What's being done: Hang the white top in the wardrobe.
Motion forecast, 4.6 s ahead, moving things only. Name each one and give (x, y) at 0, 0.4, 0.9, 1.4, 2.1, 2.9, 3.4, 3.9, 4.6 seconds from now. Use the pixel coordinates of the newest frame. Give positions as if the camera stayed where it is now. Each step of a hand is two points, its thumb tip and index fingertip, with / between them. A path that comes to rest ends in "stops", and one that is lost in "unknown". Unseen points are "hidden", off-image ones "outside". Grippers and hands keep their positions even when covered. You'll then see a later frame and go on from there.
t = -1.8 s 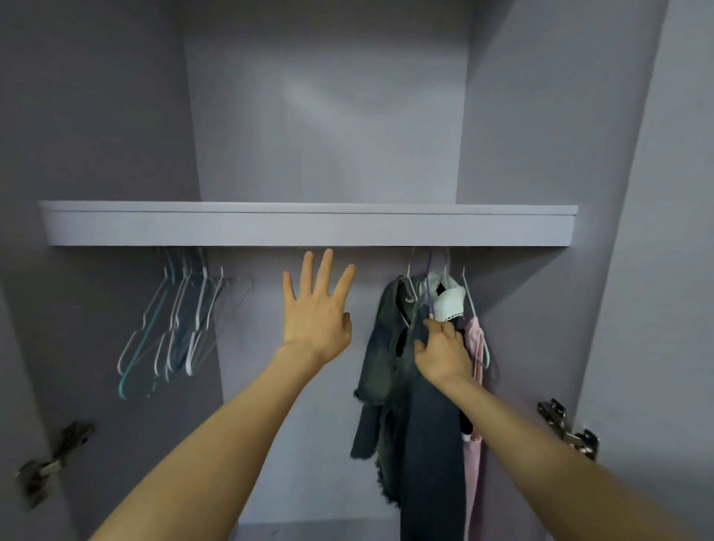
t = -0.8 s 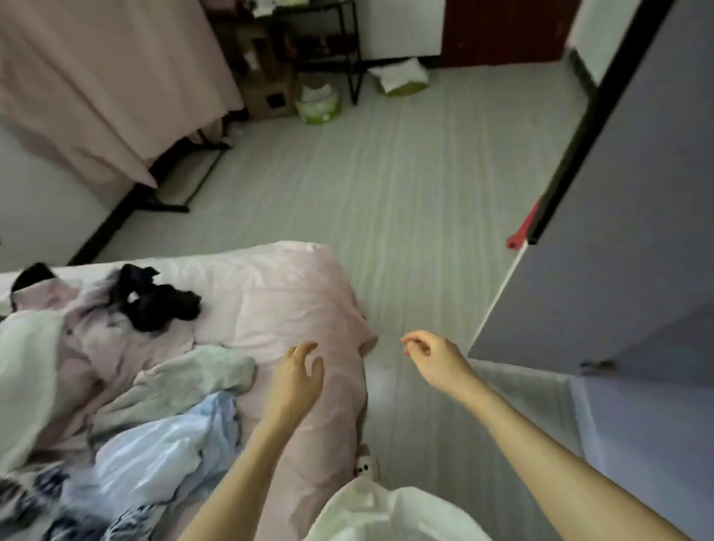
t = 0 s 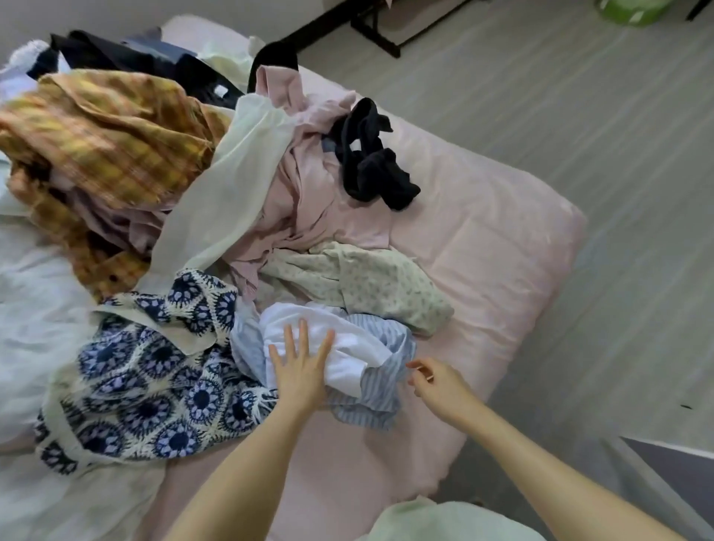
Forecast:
white top with black print: (324, 344) (306, 276) (526, 245) outside outside hidden hidden hidden hidden
left hand: (326, 375)/(327, 328) (297, 261)/(323, 253) (476, 276)/(465, 295) outside outside unknown
right hand: (413, 369)/(402, 363) (353, 375)/(363, 299) (629, 126)/(572, 132) outside outside unknown

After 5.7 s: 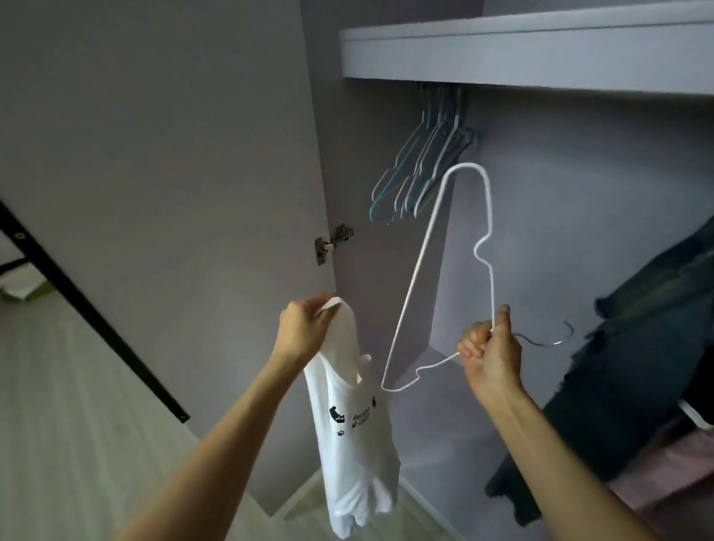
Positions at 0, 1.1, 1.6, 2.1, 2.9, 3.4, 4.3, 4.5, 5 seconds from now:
white top with black print: (353, 429) (280, 399) (291, 405) (307, 387) (265, 399) (356, 414) (409, 422) (399, 418) (396, 385)
white wire hanger: (452, 290) (375, 266) (345, 275) (338, 260) (327, 291) (381, 314) (446, 291) (429, 277) (407, 256)
left hand: (333, 302)/(342, 301) (261, 225)/(276, 231) (212, 267)/(225, 269) (193, 289)/(198, 290) (246, 203)/(250, 228) (288, 310)/(284, 333) (374, 304)/(371, 309) (339, 287)/(342, 299) (326, 267)/(330, 279)
right hand: (501, 305)/(490, 341) (395, 256)/(401, 286) (415, 238)/(408, 274) (396, 200)/(406, 243) (366, 302)/(358, 323) (386, 283)/(404, 312) (456, 253)/(477, 292) (497, 271)/(489, 261) (570, 342)/(567, 318)

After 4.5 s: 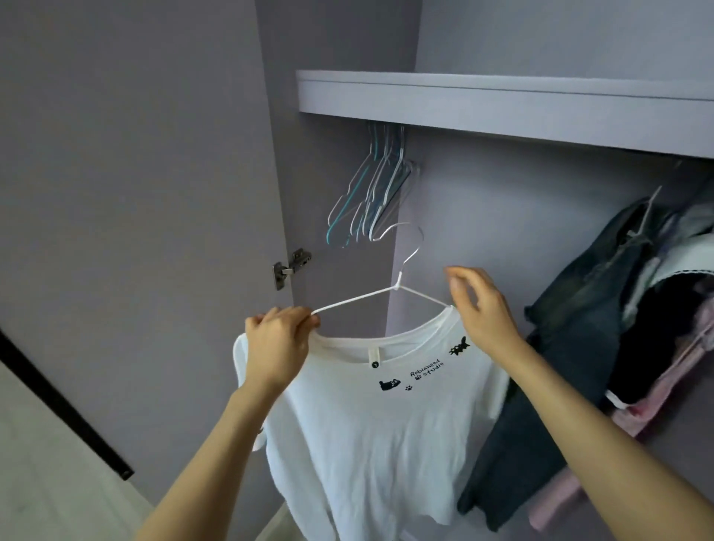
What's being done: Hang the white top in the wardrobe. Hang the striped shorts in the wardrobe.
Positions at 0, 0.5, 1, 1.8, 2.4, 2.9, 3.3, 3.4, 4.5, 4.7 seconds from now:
white top with black print: (374, 435) (365, 405) (448, 406) (533, 340) (545, 314) stops
white wire hanger: (396, 296) (371, 278) (472, 274) (604, 203) (594, 214) stops
left hand: (307, 311)/(309, 323) (291, 292)/(295, 303) (435, 282)/(422, 248) (553, 199)/(595, 134) (446, 266)/(449, 224) outside outside unknown
right hand: (451, 287)/(443, 278) (513, 344)/(508, 324) (531, 338)/(552, 354) (586, 257)/(589, 249) (505, 285)/(505, 263) (238, 484)/(228, 483) outside outside outside outside

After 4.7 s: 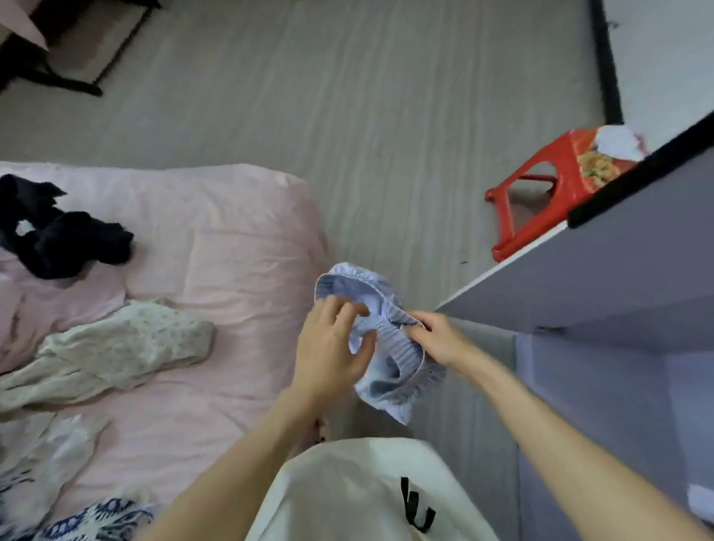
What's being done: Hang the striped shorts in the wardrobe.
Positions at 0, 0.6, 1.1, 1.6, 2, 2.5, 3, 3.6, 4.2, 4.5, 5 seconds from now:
blue striped shorts: (379, 340) outside outside outside outside outside outside outside outside outside outside
left hand: (374, 333)/(365, 316) outside outside outside outside outside outside outside outside outside outside
right hand: (404, 330)/(386, 319) outside outside outside outside outside outside outside outside outside outside

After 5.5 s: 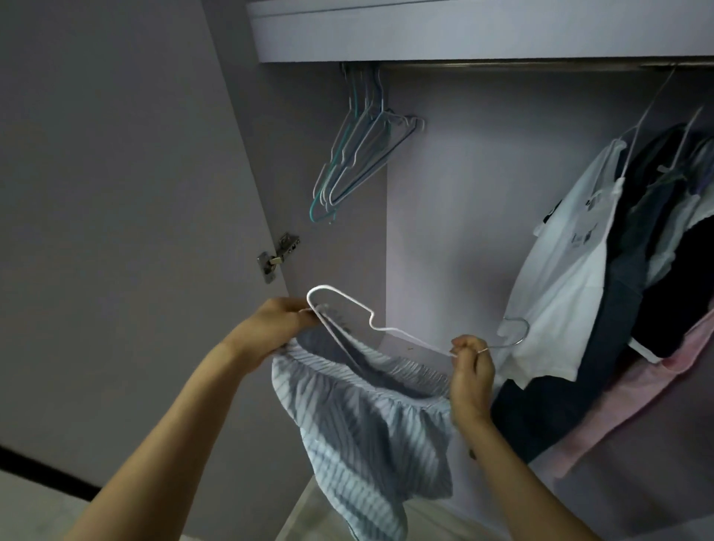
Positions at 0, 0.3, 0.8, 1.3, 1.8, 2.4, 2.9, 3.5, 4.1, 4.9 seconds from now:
blue striped shorts: (366, 429) (371, 406) (393, 384) (397, 406) (392, 400) (388, 387) (383, 380) (456, 385) (527, 256) (526, 255)
white wire hanger: (413, 351) (416, 339) (411, 340) (416, 336) (415, 332) (386, 312) (360, 300) (447, 260) (577, 133) (579, 143)
left hand: (323, 315)/(329, 320) (273, 342)/(274, 345) (274, 330)/(274, 317) (314, 346)/(309, 313) (333, 323)/(340, 311) (316, 319)/(326, 320) (296, 312)/(307, 311) (399, 279)/(401, 246) (502, 140)/(551, 46) (477, 189)/(501, 120)
right hand: (461, 348)/(450, 345) (459, 319)/(450, 307) (424, 328)/(419, 323) (433, 317)/(424, 313) (430, 311)/(423, 310) (475, 326)/(466, 300) (508, 335)/(496, 335) (533, 313)/(537, 321) (579, 192)/(587, 197) (546, 228)/(566, 199)

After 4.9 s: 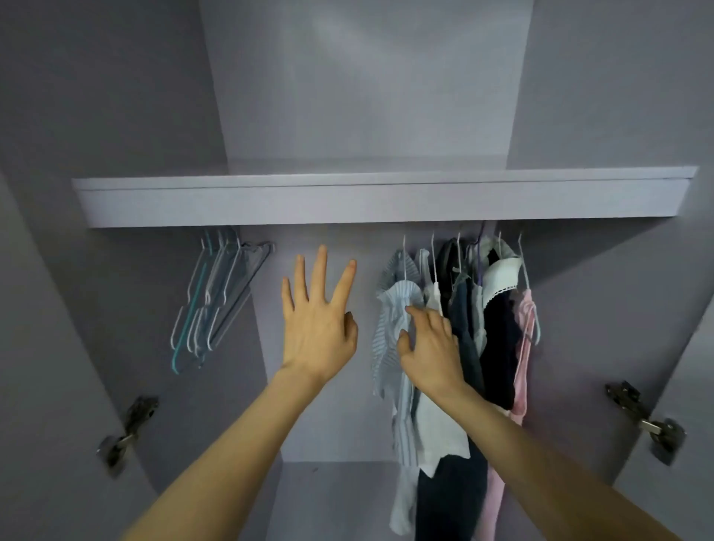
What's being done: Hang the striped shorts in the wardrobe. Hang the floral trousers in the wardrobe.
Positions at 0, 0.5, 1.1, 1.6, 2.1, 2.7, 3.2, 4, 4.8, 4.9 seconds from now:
left hand: (343, 313)/(347, 259) outside unknown
right hand: (403, 332)/(409, 305) outside unknown

